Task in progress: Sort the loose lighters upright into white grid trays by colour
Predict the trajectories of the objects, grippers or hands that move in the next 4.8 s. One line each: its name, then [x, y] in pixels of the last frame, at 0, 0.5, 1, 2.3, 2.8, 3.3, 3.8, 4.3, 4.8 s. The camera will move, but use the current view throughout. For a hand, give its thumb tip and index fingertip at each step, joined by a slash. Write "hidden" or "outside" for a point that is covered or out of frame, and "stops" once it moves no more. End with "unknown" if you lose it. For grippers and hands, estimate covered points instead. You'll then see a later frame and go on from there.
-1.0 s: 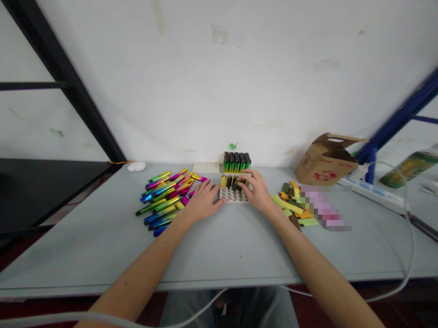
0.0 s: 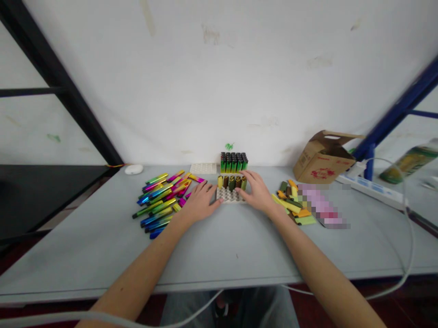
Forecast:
dark green lighter: hidden hidden hidden [252, 186] [258, 180] [260, 172] [261, 177] [255, 181] [248, 187]
right hand: [237, 189]/[238, 172] [237, 203]/[243, 171] [261, 183]/[270, 180] [255, 189]/[252, 178] [260, 181]/[252, 178] [256, 176]/[257, 168] [259, 168]/[257, 173] [254, 173]/[248, 178] [248, 181]/[249, 191]

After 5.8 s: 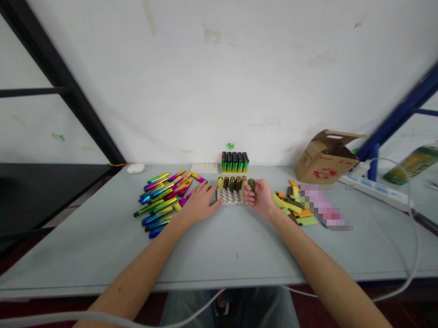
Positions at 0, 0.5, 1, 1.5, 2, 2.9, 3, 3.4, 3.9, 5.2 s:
dark green lighter: [251, 185] [249, 186] [246, 187] [249, 183] [241, 186] [231, 187] [230, 187] [230, 188] [227, 184] [227, 184]
right hand: [251, 181]/[251, 188] [249, 181]/[248, 189] [249, 183]/[239, 183] [247, 177]/[238, 178] [241, 182]/[244, 177] [233, 188]/[232, 183] [233, 187]/[231, 184] [236, 186]/[233, 182] [244, 200]/[247, 172] [242, 203]/[252, 189]

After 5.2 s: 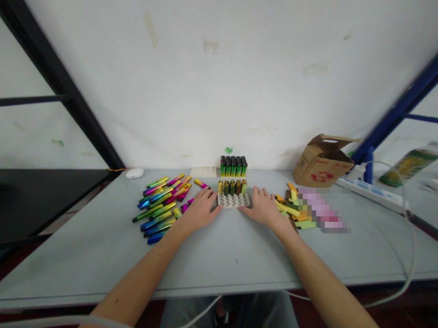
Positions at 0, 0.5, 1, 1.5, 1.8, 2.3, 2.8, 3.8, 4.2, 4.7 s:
yellow lighter: hidden hidden hidden hidden hidden hidden [260, 185] [251, 190] stops
right hand: [241, 207]/[251, 193] [236, 207]/[243, 192] [254, 201]/[254, 198] [252, 202]/[250, 195] [266, 197]/[262, 190] [273, 202]/[266, 193] [258, 178]/[256, 176] [251, 183]/[246, 194] [253, 184]/[254, 196] [251, 189]/[252, 197]

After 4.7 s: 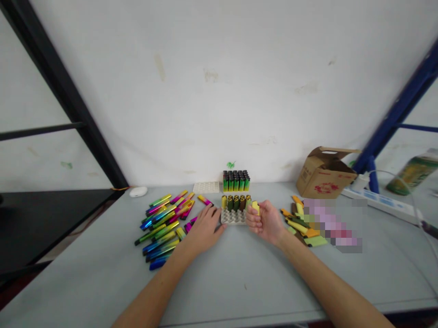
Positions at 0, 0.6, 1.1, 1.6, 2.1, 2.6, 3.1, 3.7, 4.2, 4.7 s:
yellow lighter: [255, 208] [257, 208] [256, 206] [255, 209] [249, 212] [225, 203] stops
right hand: [257, 205]/[258, 213] [258, 204]/[259, 213] [258, 200]/[253, 208] [253, 205]/[240, 201] [247, 205]/[239, 205] [228, 201]/[228, 196] [226, 201]/[223, 199] [224, 201]/[220, 200] [227, 200]/[223, 199] [245, 206]/[245, 189]

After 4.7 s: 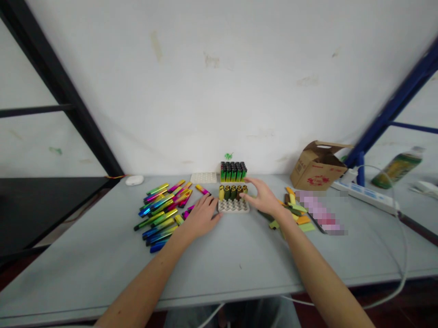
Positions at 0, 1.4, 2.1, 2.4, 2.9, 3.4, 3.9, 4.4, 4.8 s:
right hand: [241, 196]/[242, 180] [257, 193]/[256, 194] [260, 188]/[250, 184] [259, 182]/[251, 190] [256, 182]/[256, 193] [251, 182]/[247, 187] [254, 182]/[253, 191] stops

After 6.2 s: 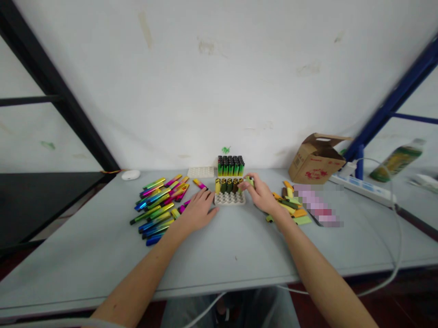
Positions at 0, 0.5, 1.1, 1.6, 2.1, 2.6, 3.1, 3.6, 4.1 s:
light green lighter: [249, 182] [242, 186] stops
dark green lighter: hidden [262, 208] [262, 208] [262, 208] [262, 208] [262, 208] [262, 208] [255, 199] [257, 180]
right hand: [245, 185]/[243, 179] [245, 187]/[243, 182] [244, 191]/[242, 187] [246, 188]/[243, 183] [247, 186]/[244, 183] [243, 206]/[241, 190] [257, 204]/[258, 197] [254, 205]/[254, 202] [253, 181]/[252, 182]

